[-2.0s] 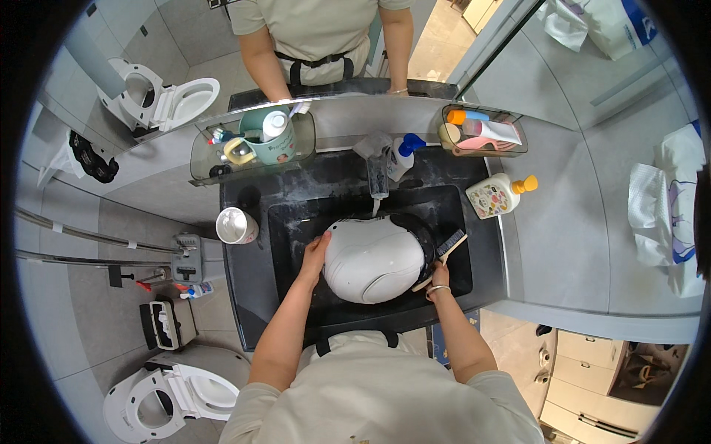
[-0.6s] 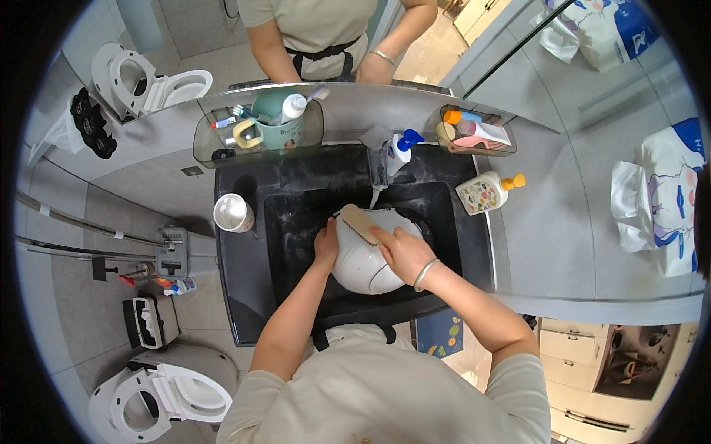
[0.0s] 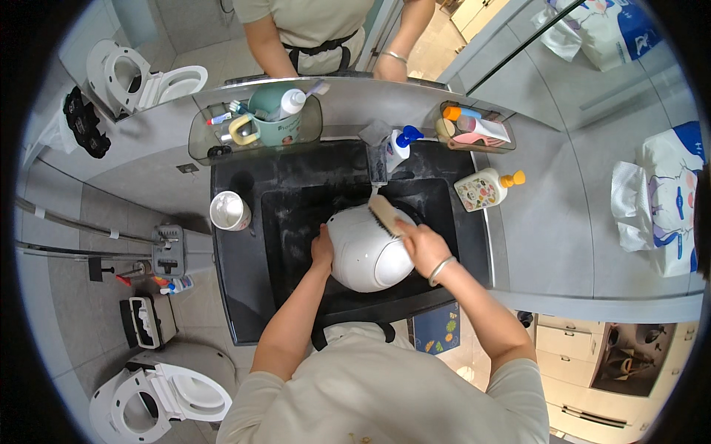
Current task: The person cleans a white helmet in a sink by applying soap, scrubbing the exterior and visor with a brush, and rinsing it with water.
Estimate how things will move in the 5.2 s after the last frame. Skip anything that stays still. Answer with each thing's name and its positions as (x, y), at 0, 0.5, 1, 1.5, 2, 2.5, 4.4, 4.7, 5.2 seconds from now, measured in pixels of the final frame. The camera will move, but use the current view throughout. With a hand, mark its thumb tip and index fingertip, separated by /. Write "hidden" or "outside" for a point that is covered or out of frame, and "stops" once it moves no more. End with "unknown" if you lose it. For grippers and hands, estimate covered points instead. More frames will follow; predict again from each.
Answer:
white helmet with dark visor: (372, 249) (385, 243) (386, 246) (382, 246) (380, 247) (377, 245) (384, 238) (386, 237) (389, 236)
wooden scrub brush: (389, 219) (377, 195) (374, 206) (354, 222) (361, 233) (404, 210) (347, 234) (369, 193) (354, 229)
left hand: (322, 223)/(330, 234) (343, 209)/(345, 218) (345, 209)/(350, 221) (345, 215)/(344, 222) (345, 218)/(340, 229) (334, 215)/(337, 230) (340, 234)/(346, 233) stops
right hand: (404, 240)/(396, 223) (388, 208)/(386, 206) (388, 215)/(385, 209) (376, 233)/(370, 223) (387, 243)/(378, 230) (417, 226)/(412, 216) (368, 232)/(369, 227) (385, 205)/(387, 203) (370, 245)/(369, 237)

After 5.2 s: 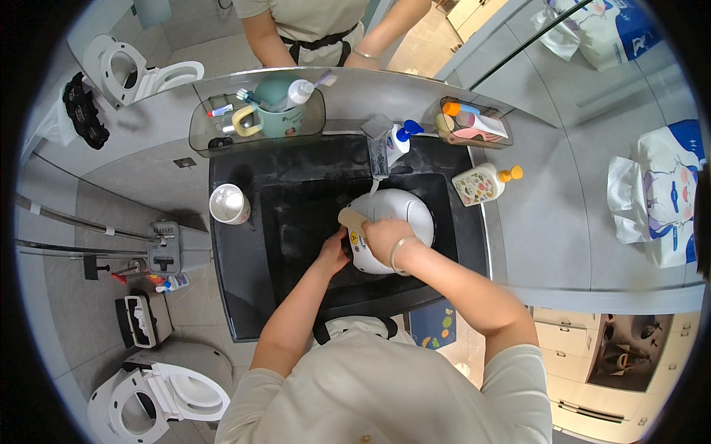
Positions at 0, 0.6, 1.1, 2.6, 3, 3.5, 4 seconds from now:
white helmet with dark visor: (389, 230) (392, 230) (387, 227) (372, 220) (368, 215) (366, 217) (381, 236)
wooden scrub brush: (355, 222) (416, 290) (435, 273) (426, 217) (352, 232) (371, 224) (389, 198)
left hand: (344, 224)/(351, 226) (363, 224)/(361, 225) (340, 227)/(357, 230) (335, 230)/(344, 235) (327, 226)/(339, 229) (325, 229)/(337, 233) (345, 240)/(348, 240)
right hand: (371, 238)/(370, 230) (426, 308)/(431, 289) (438, 296)/(442, 281) (431, 237)/(433, 218) (368, 257)/(364, 235) (388, 252)/(385, 234) (400, 202)/(397, 196)

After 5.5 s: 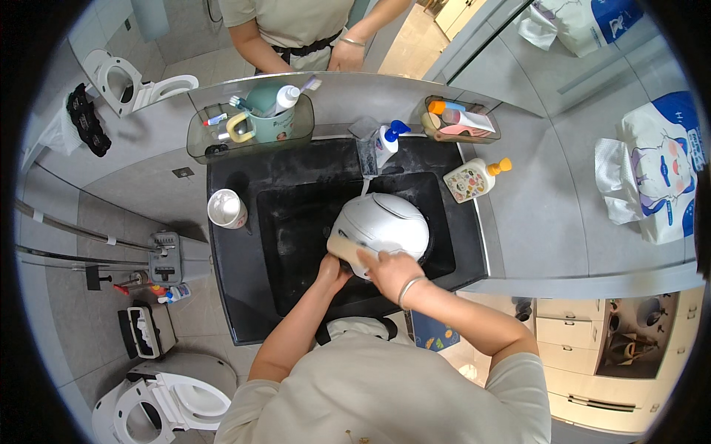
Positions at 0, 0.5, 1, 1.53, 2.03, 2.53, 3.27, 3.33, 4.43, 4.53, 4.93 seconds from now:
white helmet with dark visor: (381, 233) (381, 234) (377, 238) (377, 234) (368, 227) (368, 230) (356, 238) stops
wooden scrub brush: (349, 253) (358, 246) (388, 231) (359, 264) (392, 238) (408, 228) (410, 243) (408, 242) (321, 240) (323, 250) (330, 232)
left hand: (336, 241)/(347, 240) (335, 239)/(344, 242) (335, 237)/(344, 240) (330, 234)/(341, 238) (321, 233)/(337, 236) (320, 232)/(335, 235) (305, 227)/(318, 229) (305, 227)/(317, 229) (344, 261)/(314, 239) (344, 263)/(313, 243) (343, 263)/(311, 236)
right hand: (373, 271)/(363, 250) (383, 270)/(375, 248) (401, 260)/(398, 237) (378, 287)/(375, 263) (400, 266)/(405, 244) (409, 255)/(414, 235) (413, 261)/(416, 248) (411, 260)/(414, 247) (344, 243)/(336, 238) (345, 247)/(338, 243) (351, 242)/(345, 228)

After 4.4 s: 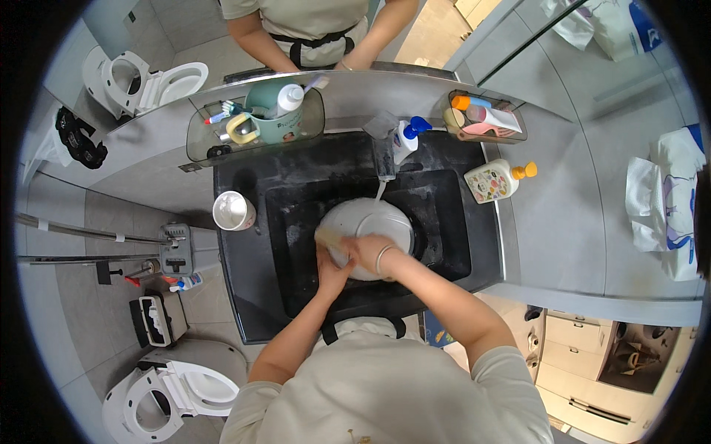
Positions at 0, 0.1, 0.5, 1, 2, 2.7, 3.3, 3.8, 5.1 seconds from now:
white helmet with dark visor: (366, 238) (367, 237) (368, 238) (369, 238) (375, 229) (374, 230) (377, 229) (377, 229) (358, 232)
wooden scrub brush: (333, 241) (335, 251) (342, 233) (358, 245) (402, 225) (362, 221) (388, 223) (391, 247) (362, 242)
left hand: (357, 261)/(326, 237) (356, 263)/(325, 240) (355, 263)/(323, 234) (358, 272)/(343, 232) (376, 255)/(361, 203) (363, 258)/(346, 209) (361, 261)/(344, 209) (360, 257)/(346, 207) (353, 259)/(347, 213)
right hand: (356, 245)/(349, 239) (357, 249)/(350, 243) (364, 244)/(358, 228) (377, 265)/(370, 247) (408, 245)/(408, 230) (379, 241)/(376, 222) (399, 244)/(397, 228) (401, 266)/(403, 249) (378, 269)/(376, 247)

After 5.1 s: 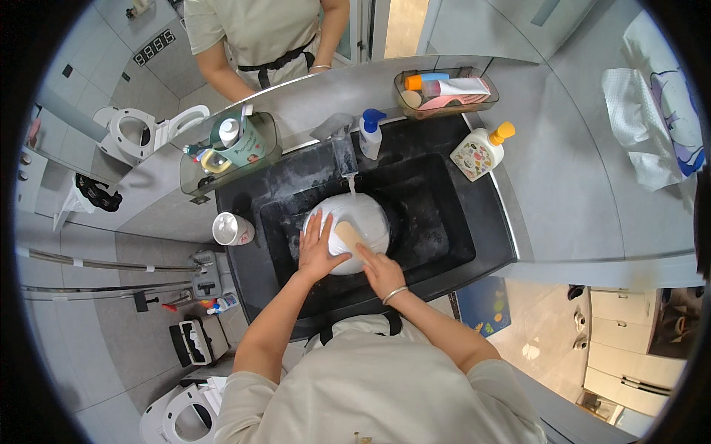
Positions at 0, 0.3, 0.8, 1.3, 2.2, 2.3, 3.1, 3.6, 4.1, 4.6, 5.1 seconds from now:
wooden scrub brush: (352, 241) (377, 226) (380, 213) (343, 210) (332, 194) (329, 195) (342, 194) (371, 198) (334, 189) (328, 185) (395, 241)
right hand: (373, 265)/(366, 244) (380, 250)/(378, 230) (388, 236)/(383, 217) (361, 212)/(353, 205) (337, 189)/(335, 192) (334, 189)/(335, 192) (352, 190)/(353, 190) (382, 205)/(376, 193) (340, 200)/(337, 195) (339, 193)/(334, 186) (393, 252)/(401, 229)

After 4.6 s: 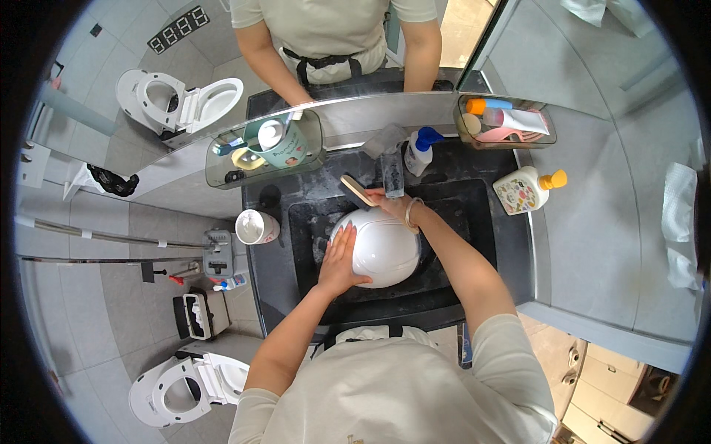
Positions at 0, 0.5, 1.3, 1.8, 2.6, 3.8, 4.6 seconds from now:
wooden scrub brush: (362, 193) (422, 261) (394, 292) (417, 269) (416, 233) (442, 237) (424, 233)
right hand: (373, 203)/(368, 194) (417, 272)/(429, 250) (399, 284)/(399, 282) (411, 273)/(427, 262) (421, 249)/(423, 229) (446, 247)/(445, 234) (434, 245)/(431, 229)

